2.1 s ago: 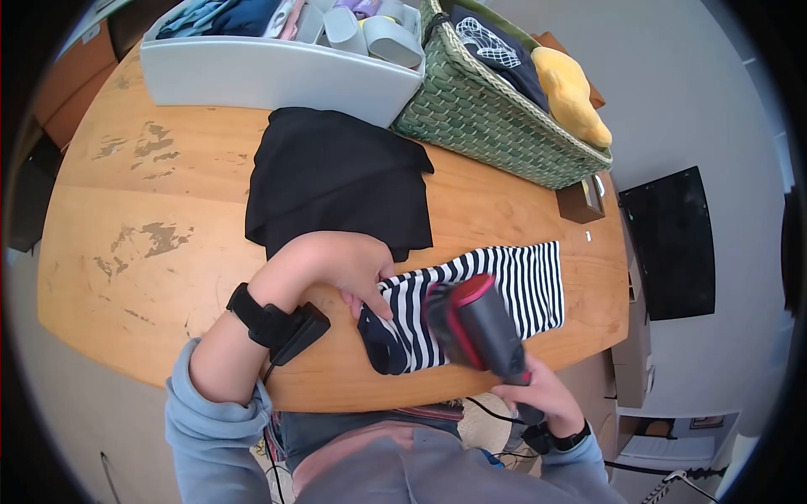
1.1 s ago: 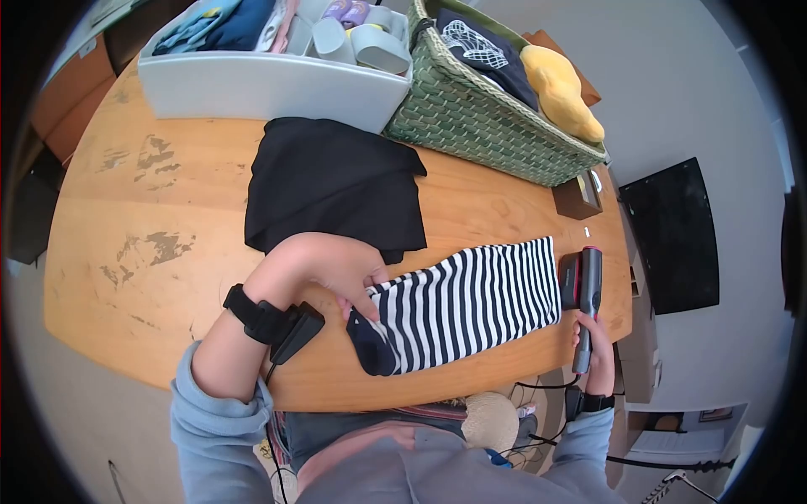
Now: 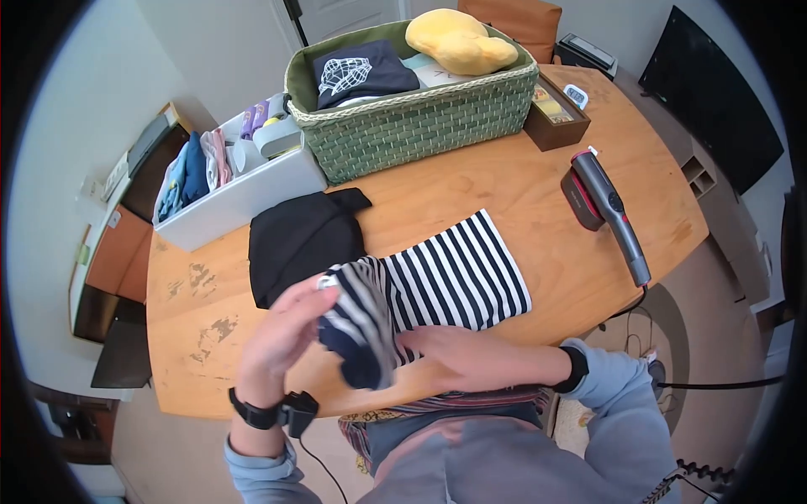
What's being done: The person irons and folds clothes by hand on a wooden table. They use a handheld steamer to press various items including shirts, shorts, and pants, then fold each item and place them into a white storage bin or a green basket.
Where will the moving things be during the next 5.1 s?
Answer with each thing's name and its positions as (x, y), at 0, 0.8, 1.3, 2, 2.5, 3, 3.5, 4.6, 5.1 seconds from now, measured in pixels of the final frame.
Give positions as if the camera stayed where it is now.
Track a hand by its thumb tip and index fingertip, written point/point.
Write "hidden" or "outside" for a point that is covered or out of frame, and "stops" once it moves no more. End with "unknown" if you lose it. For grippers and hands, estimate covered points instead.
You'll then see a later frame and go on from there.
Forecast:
navy and white striped shirt: (426, 292) (492, 267) (480, 283) (256, 343) (202, 348) (199, 355) stops
black pants: (303, 239) (303, 239) (303, 239) (303, 239) (303, 239) (316, 243) (422, 291) (423, 278) (448, 229)
left hand: (329, 288)/(352, 279) (443, 353)/(453, 301) (395, 310)/(378, 312) (208, 346)/(197, 321) (200, 347)/(182, 326) (316, 243)/(308, 214) (389, 267)/(392, 270) (374, 281)/(351, 240) (334, 263)/(334, 240)
right hand: (430, 371)/(406, 334) (507, 263)/(503, 225) (502, 291)/(500, 246) (481, 345)/(465, 312) (473, 349)/(456, 318) (471, 354)/(453, 325) (456, 298)/(458, 243) (470, 315)/(451, 292) (563, 255)/(535, 227)

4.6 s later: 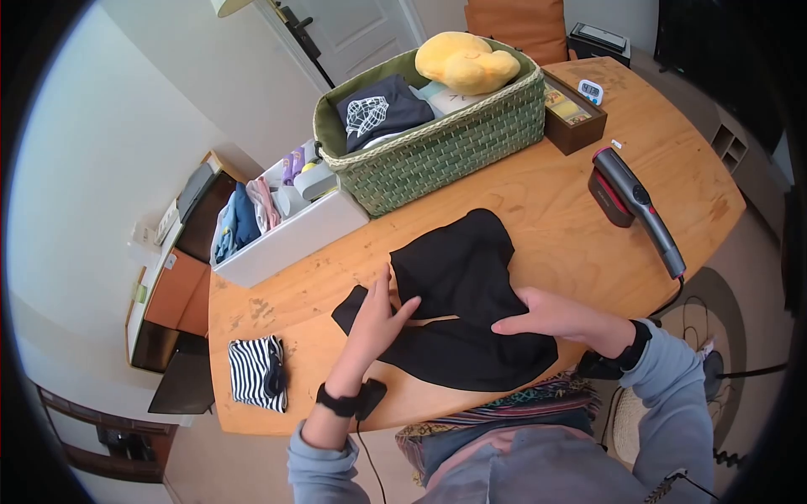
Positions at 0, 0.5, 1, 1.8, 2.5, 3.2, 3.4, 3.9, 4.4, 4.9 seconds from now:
gray and pink handheld steamer: (629, 198) (629, 198) (629, 198) (629, 198) (629, 198) (626, 195) (626, 195) (505, 240) (358, 348) (511, 269)
black pants: (460, 296) (476, 248) (428, 286) (421, 309) (429, 303) (416, 323) (414, 324) (405, 322) (416, 313) (408, 318)
left hand: (415, 302)/(391, 268) (376, 290)/(375, 269) (224, 338)/(222, 312) (287, 380)/(280, 371) (262, 335)/(251, 334) (229, 364)/(226, 359) (228, 364)/(227, 358) stops
right hand: (495, 327)/(481, 307) (576, 262)/(550, 237) (612, 233)/(595, 204) (622, 213)/(613, 193) (651, 182)/(645, 171) (638, 197)/(649, 178) (642, 230)/(642, 218) (533, 303)/(530, 277) (394, 395)/(397, 372) (531, 330)/(532, 299)

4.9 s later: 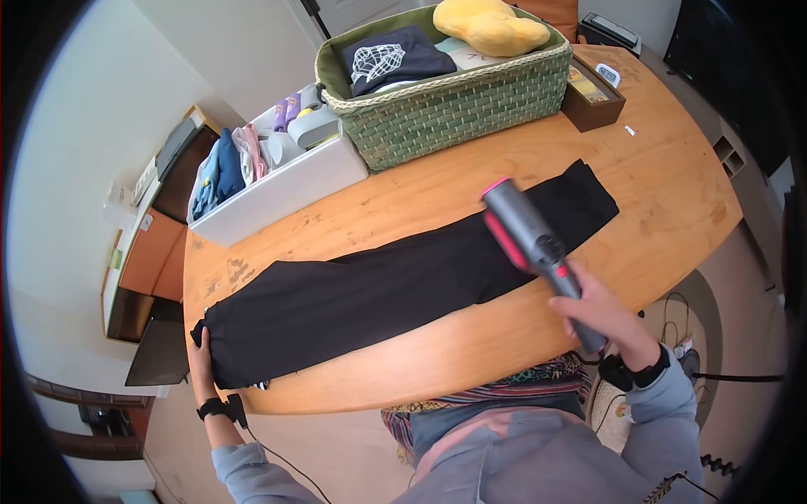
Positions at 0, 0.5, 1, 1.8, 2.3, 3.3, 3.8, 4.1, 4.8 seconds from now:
gray and pink handheld steamer: (530, 239) (623, 205) (625, 204) (629, 201) (631, 200) (540, 223) (508, 251) (581, 215) (646, 197)
black pants: (397, 285) (405, 282) (426, 276) (418, 277) (462, 264) (456, 274) (446, 276) (465, 255) (368, 277)
left hand: (204, 326)/(205, 334) (189, 310)/(176, 304) (305, 266)/(290, 253) (276, 306)/(261, 304) (342, 228)/(332, 226) (393, 254)/(391, 266) (397, 267)/(393, 268) (396, 266)/(392, 266) (274, 261)/(272, 250)
right hand: (551, 306)/(549, 273) (622, 254)/(619, 236) (623, 254)/(619, 232) (628, 250)/(624, 229) (629, 249)/(626, 230) (556, 300)/(550, 271) (531, 321)/(525, 294) (590, 272)/(584, 245) (646, 237)/(642, 225)

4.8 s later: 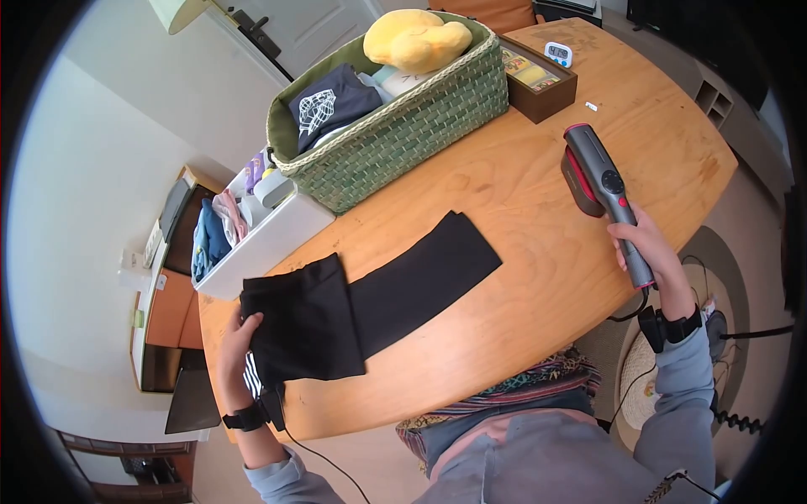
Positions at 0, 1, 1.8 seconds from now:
gray and pink handheld steamer: (601, 184) (599, 182) (578, 199)
black pants: (347, 312) (410, 267) (377, 325)
left hand: (261, 312)/(260, 302) (373, 285)/(362, 277) (338, 316)/(323, 299)
right hand: (612, 227)/(610, 212) (615, 228)/(614, 209) (469, 350)/(457, 315)

